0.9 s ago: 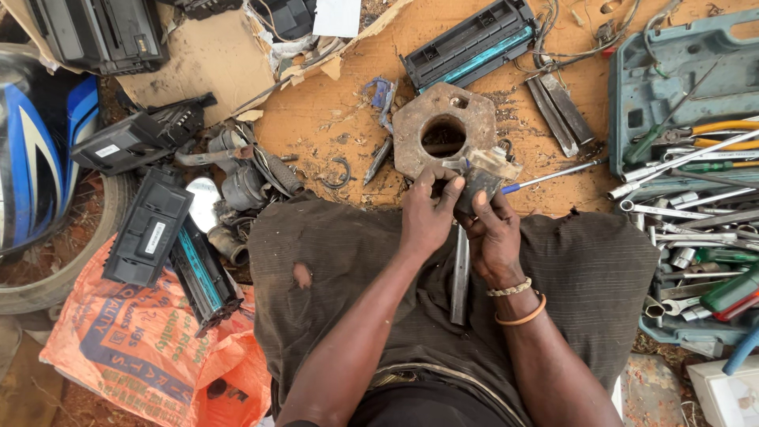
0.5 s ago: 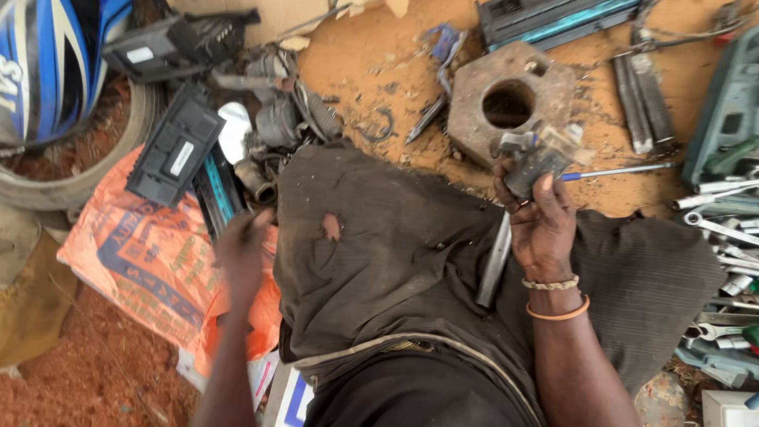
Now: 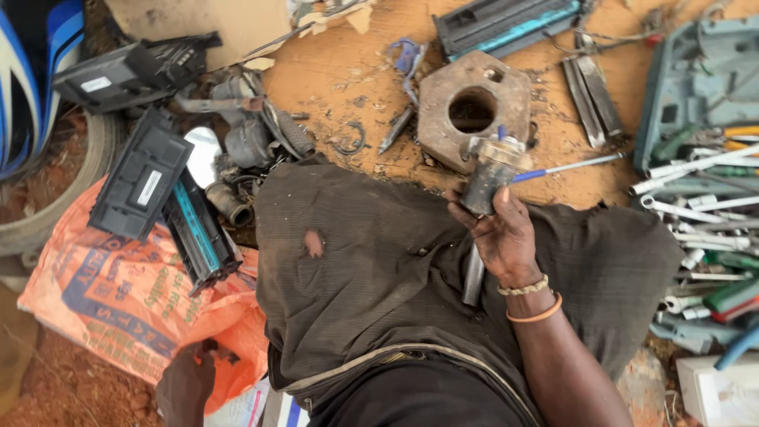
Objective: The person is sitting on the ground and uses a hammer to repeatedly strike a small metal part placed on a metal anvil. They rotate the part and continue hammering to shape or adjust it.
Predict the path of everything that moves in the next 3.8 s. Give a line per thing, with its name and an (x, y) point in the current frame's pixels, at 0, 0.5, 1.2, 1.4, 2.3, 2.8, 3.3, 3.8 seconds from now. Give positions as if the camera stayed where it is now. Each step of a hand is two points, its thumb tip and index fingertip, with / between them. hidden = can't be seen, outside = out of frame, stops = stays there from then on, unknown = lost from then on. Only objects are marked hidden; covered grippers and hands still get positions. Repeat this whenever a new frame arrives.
small black cylindrical motor part with a beige metal end: (493, 172) (471, 182) (466, 200) (460, 203) (446, 170) (458, 153) (428, 162) (439, 217)
left hand: (212, 348)/(207, 345) (450, 221)/(421, 154) (452, 214)/(445, 170) (429, 199)/(436, 174) (343, 144)/(349, 126) (285, 155)/(303, 146) (416, 183)/(406, 169) (413, 232)/(420, 192)
right hand: (506, 191)/(477, 179) (460, 214)/(466, 186) (457, 219)/(496, 202) (456, 224)/(492, 207) (419, 193)/(433, 180) (424, 162)/(429, 177) (413, 186)/(420, 188) (427, 257)/(436, 178)

